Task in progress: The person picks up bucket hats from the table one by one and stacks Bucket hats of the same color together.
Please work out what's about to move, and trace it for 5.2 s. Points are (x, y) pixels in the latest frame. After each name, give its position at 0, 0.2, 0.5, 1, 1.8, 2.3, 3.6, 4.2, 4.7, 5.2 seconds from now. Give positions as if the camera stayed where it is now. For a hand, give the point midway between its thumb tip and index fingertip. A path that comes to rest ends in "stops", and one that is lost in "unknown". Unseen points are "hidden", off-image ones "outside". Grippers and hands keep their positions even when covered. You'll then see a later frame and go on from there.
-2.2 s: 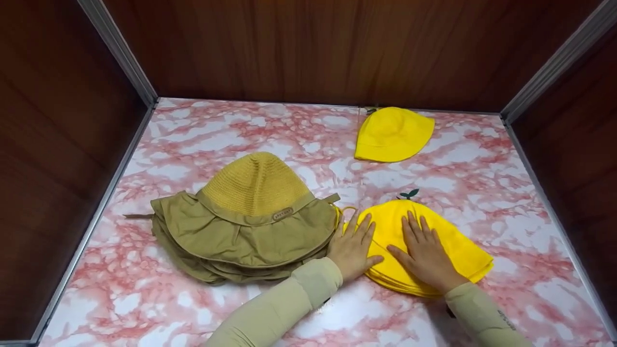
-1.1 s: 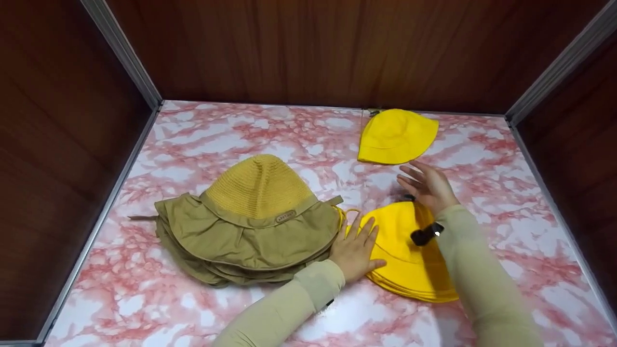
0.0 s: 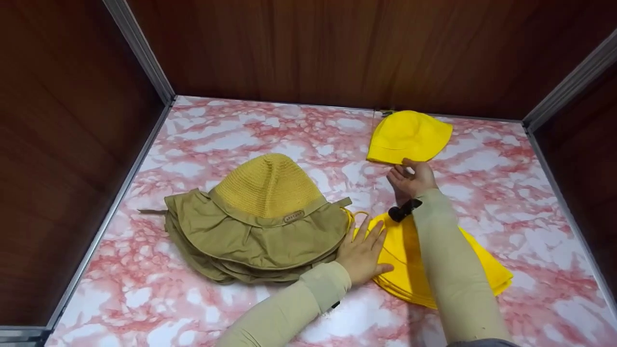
yellow bucket hat: (409, 137) (409, 137) (408, 137) (408, 141) (409, 140) (411, 143) (392, 154) (368, 160) (363, 162) (377, 165)
right hand: (411, 157) (408, 156) (408, 156) (409, 157) (411, 160) (417, 156) (407, 164) (378, 179) (380, 175) (411, 165)

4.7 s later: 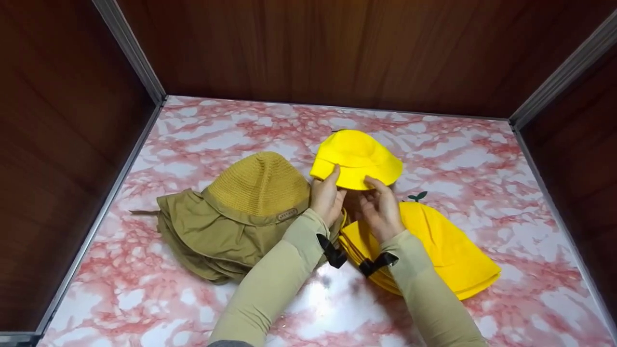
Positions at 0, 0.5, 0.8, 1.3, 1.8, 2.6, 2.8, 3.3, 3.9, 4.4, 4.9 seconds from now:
yellow bucket hat: (356, 160) (369, 163) (374, 167) (380, 169) (390, 175) (414, 187) (420, 195) (435, 219) (424, 237) (417, 243) (415, 244)
left hand: (342, 158) (345, 161) (346, 164) (349, 167) (350, 170) (361, 176) (367, 180) (382, 192) (376, 209) (374, 216) (380, 212)
right hand: (372, 173) (402, 162) (415, 160) (423, 162) (437, 173) (475, 188) (479, 197) (493, 217) (471, 236) (465, 240) (455, 225)

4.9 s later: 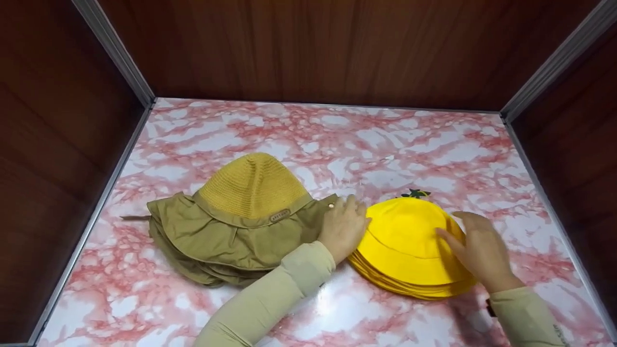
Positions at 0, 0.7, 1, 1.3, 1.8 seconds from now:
left hand: (373, 210) (398, 231) unknown
right hand: (449, 220) (414, 227) unknown

